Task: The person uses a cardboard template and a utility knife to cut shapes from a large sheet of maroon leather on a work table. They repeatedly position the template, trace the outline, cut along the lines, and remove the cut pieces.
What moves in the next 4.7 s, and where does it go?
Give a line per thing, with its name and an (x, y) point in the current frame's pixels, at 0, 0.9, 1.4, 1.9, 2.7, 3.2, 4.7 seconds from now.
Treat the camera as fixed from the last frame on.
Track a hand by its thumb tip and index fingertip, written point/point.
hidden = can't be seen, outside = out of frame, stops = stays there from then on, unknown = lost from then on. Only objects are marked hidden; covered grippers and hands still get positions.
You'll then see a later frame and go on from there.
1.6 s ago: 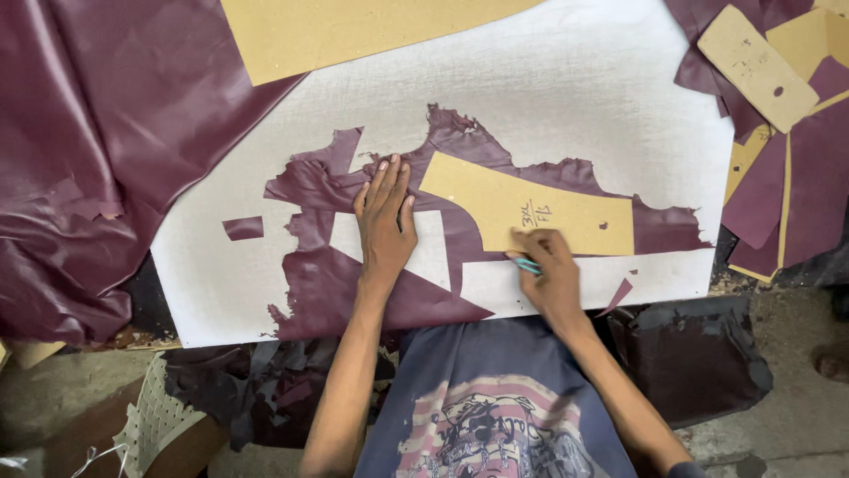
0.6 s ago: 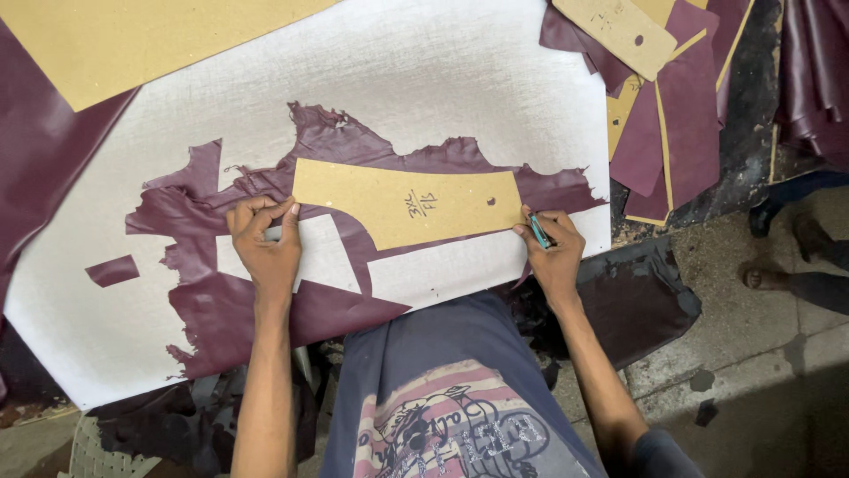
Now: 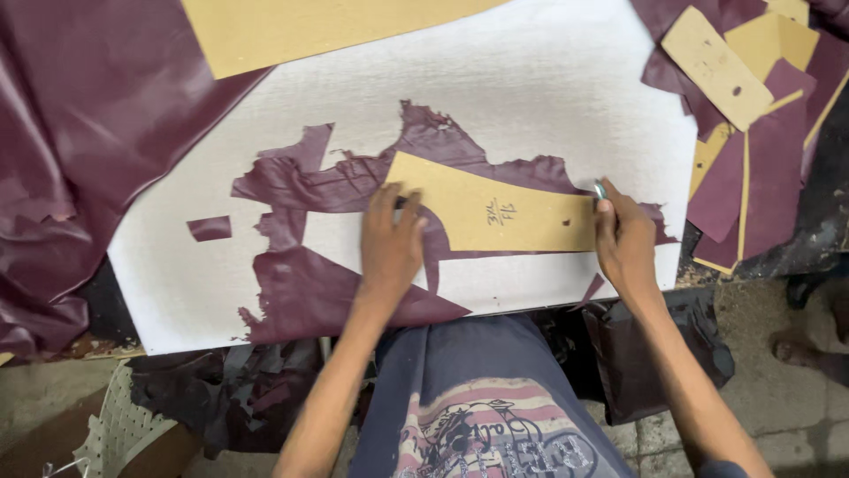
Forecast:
yellow cardboard template with hole: (494, 212) (479, 231) (519, 223) (503, 199) (470, 182) (491, 184) (523, 206)
teal utility knife: (600, 191) (496, 103) (432, 153) (699, 211) (610, 274) (628, 188) (415, 186)
left hand: (426, 222)/(415, 191) (465, 261)/(454, 209) (472, 259)/(451, 221) (481, 231)/(478, 172) (566, 235)/(582, 188) (568, 245)/(583, 203) (432, 181)/(473, 164)
right hand: (588, 209)/(591, 182) (463, 142)/(429, 133) (441, 185)/(426, 166) (668, 213)/(653, 194) (614, 284)/(613, 266) (611, 205)/(632, 187) (433, 208)/(416, 191)

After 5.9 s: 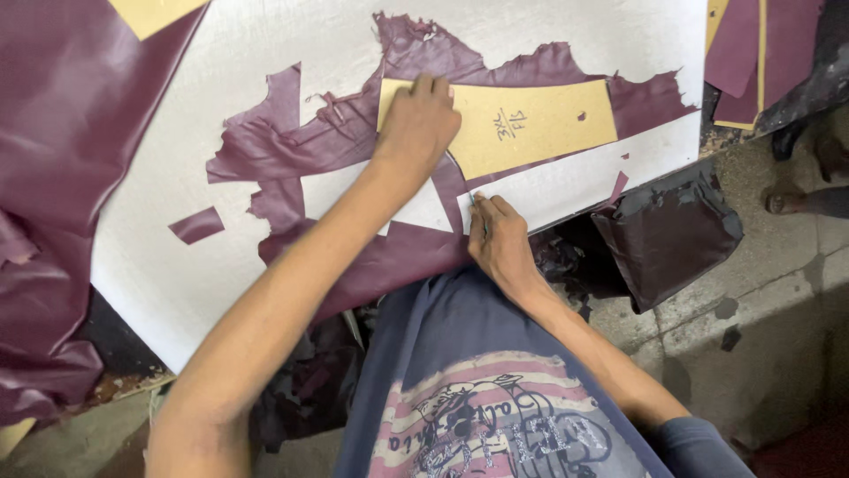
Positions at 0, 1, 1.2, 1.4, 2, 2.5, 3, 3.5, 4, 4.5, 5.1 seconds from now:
yellow cardboard template with hole: (501, 123) (489, 118) (494, 121) (508, 132) (540, 75) (731, 103) (766, 142) hidden hidden hidden hidden
teal utility knife: (479, 212) (708, 144) (639, 151) (664, 142) (664, 120) (830, 48) (615, 134) (537, 201) (374, 231) (511, 305) (688, 124)
ragged maroon leather sheet: (285, 219) (285, 219) (285, 219) (285, 219) (285, 219) (312, 152) (368, 237) (377, 240) (360, 281) (358, 399) (450, 165)
maroon leather pattern panel: hidden hidden hidden (481, 182) (598, 136) (707, 35) outside stops
left hand: (437, 130)/(435, 123) (451, 152)/(494, 78) (466, 150)/(477, 70) (491, 148)/(487, 96) (605, 127)/(623, 110) (455, 87)/(448, 74) (542, 207)/(543, 193) (410, 365)/(410, 351) (359, 313)/(329, 314) (244, 402)/(231, 409) (259, 251)/(229, 239)
right hand: (475, 212)/(472, 197) (641, 163)/(622, 134) (642, 156)/(635, 138) (657, 145)/(654, 127) (655, 122)/(645, 107) (813, 30)/(812, 18) (598, 152)/(605, 145) (509, 202)/(503, 216) (375, 267)/(392, 240) (469, 321)/(445, 256) (666, 100)/(684, 83)

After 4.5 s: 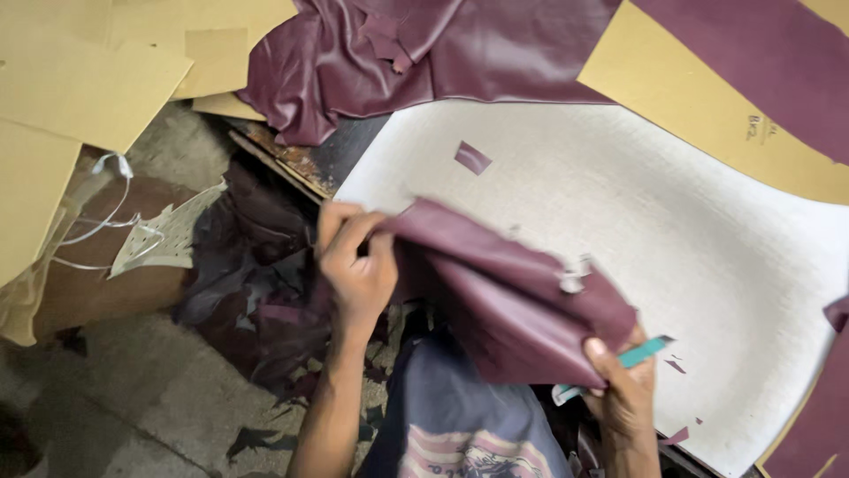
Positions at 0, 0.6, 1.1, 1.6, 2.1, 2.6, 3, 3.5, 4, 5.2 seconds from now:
teal utility knife: (630, 358) (733, 401) (753, 386) (744, 369) (788, 386) (773, 343) (747, 342) (757, 368) (777, 322) (730, 367)
ragged maroon leather sheet: (511, 299) (613, 251) (603, 256) (580, 263) (594, 265) (601, 223) (606, 228) (596, 259) (623, 266) (644, 260)
left hand: (398, 223)/(393, 217) (477, 165)/(480, 140) (437, 138)/(426, 154) (417, 172)/(415, 153) (481, 88)/(481, 73) (448, 138)/(421, 115) (445, 127)/(427, 129) (374, 188)/(361, 173) (564, 227)/(545, 219) (537, 299)/(531, 269)
right hand: (593, 340)/(606, 290) (735, 372)/(751, 375) (739, 352)/(732, 363) (736, 346)/(735, 353) (774, 350)/(788, 347) (735, 323)/(756, 328) (709, 323)/(724, 340) (743, 342)/(735, 344) (750, 313)/(770, 315) (703, 343)/(707, 355)

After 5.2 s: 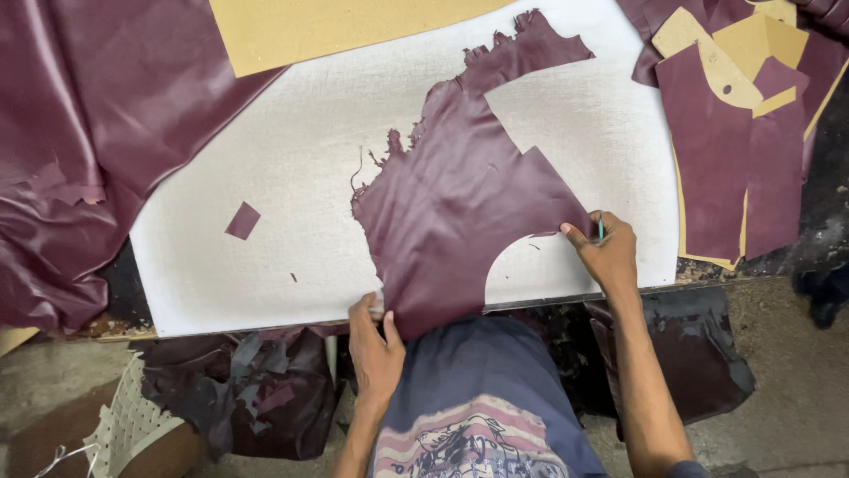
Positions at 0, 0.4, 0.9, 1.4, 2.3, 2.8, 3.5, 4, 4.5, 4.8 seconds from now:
yellow cardboard template with hole: hidden (683, 270) (683, 270) (716, 282) (500, 162) (465, 204) (500, 194) (501, 197) (503, 188) (496, 189)
teal utility knife: (600, 231) (719, 269) (712, 289) (725, 287) (628, 292) (599, 226) (600, 238) (616, 238) (604, 239) (602, 238)
ragged maroon leather sheet: (458, 206) (434, 213) (448, 208) (466, 208) (477, 149) stops
left hand: (393, 310)/(374, 289) (493, 232)/(471, 189) (415, 220)/(390, 183) (401, 251)/(387, 216) (389, 248)/(375, 220) (391, 257)/(379, 219) (388, 242)/(372, 222) (385, 242)/(379, 226) stops
right hand: (564, 229)/(578, 234) (687, 254)/(716, 262) (684, 258)/(737, 262) (696, 249)/(748, 260) (625, 255)/(623, 246) (570, 212)/(570, 209) (568, 228)/(580, 218) (576, 227)/(590, 221) (571, 223)/(578, 219) (569, 223)/(575, 221)

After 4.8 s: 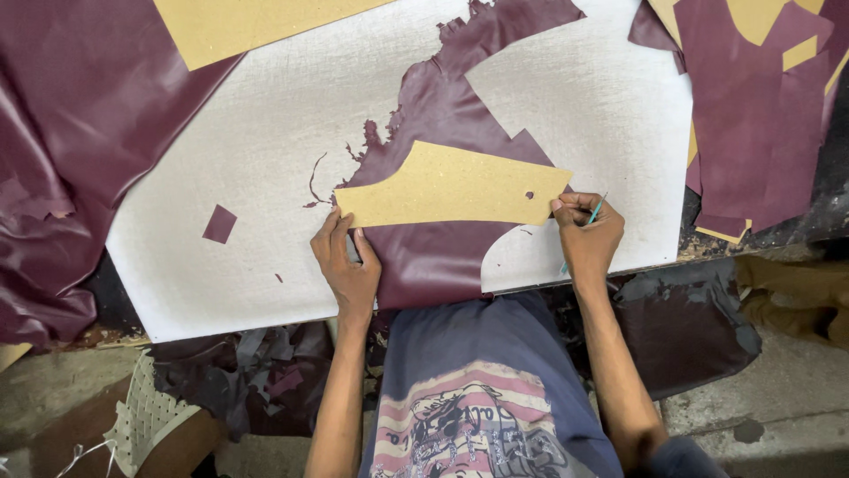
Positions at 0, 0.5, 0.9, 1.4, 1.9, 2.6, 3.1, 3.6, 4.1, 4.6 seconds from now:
yellow cardboard template with hole: (451, 187) (452, 188) (460, 186) (509, 100) (524, 17) (524, 17) (524, 17) (524, 17) (522, 17) (529, 39)
teal utility knife: (592, 218) (593, 217) (594, 220) (605, 197) (523, 163) (541, 165) (563, 181) (564, 199) (549, 43) (641, 129)
ragged maroon leather sheet: (444, 133) (444, 133) (444, 133) (452, 199) (437, 197) (424, 216) (420, 198) (424, 199) (429, 199) (431, 206)
left hand: (358, 233)/(350, 216) (359, 233)/(352, 216) (361, 234)/(355, 218) (358, 212)/(325, 196) (351, 206)/(356, 212) (302, 216)/(312, 218) (317, 189)/(310, 192) (430, 197)/(408, 151) (417, 214)/(398, 175) (339, 233)/(309, 210)
right hand: (556, 203)/(563, 201) (559, 202)/(564, 200) (562, 200)/(567, 196) (626, 146)/(598, 168) (515, 154)/(525, 163) (537, 155)/(539, 162) (514, 186)/(558, 176) (521, 196)/(536, 200) (501, 71)/(568, 48) (605, 101)/(616, 98)

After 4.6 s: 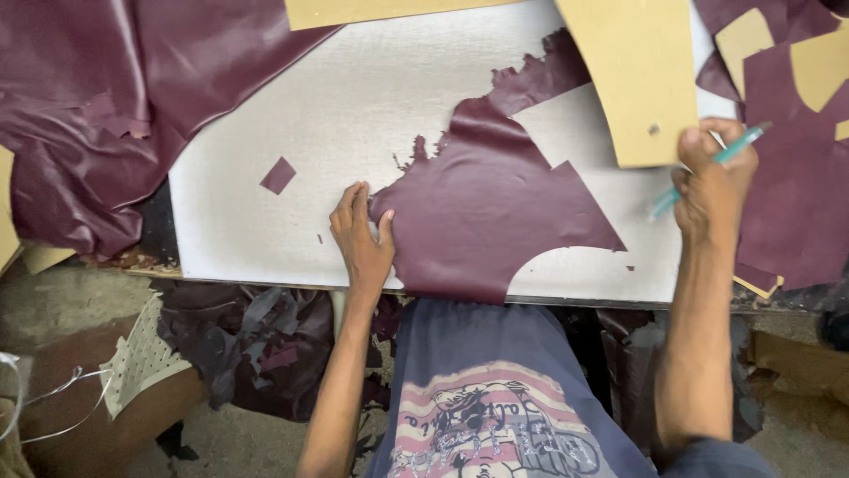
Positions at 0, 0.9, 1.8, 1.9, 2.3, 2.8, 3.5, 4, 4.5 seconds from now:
yellow cardboard template with hole: (634, 60) (493, 217) (499, 213) (495, 211) (490, 213) (488, 212) (412, 206) (389, 245) (404, 221)
teal utility knife: (710, 169) (641, 221) (633, 259) (630, 258) (631, 261) (632, 260) (412, 210) (390, 169) (382, 214)
ragged maroon leather sheet: (484, 206) (493, 173) (489, 167) stops
left hand: (392, 213)/(369, 185) (384, 227)/(385, 217) (389, 257)/(389, 238) (389, 257)/(388, 238) (388, 256)/(388, 240) (389, 256)/(389, 240) (448, 292)/(425, 238) (432, 290)/(438, 240) (443, 296)/(431, 246)
right hand: (679, 136)/(691, 135) (603, 213)/(607, 209) (595, 246)/(599, 234) (593, 246)/(598, 233) (593, 251)/(598, 238) (594, 252)/(599, 238) (408, 231)/(377, 210) (405, 218)/(386, 224) (399, 224)/(382, 207)

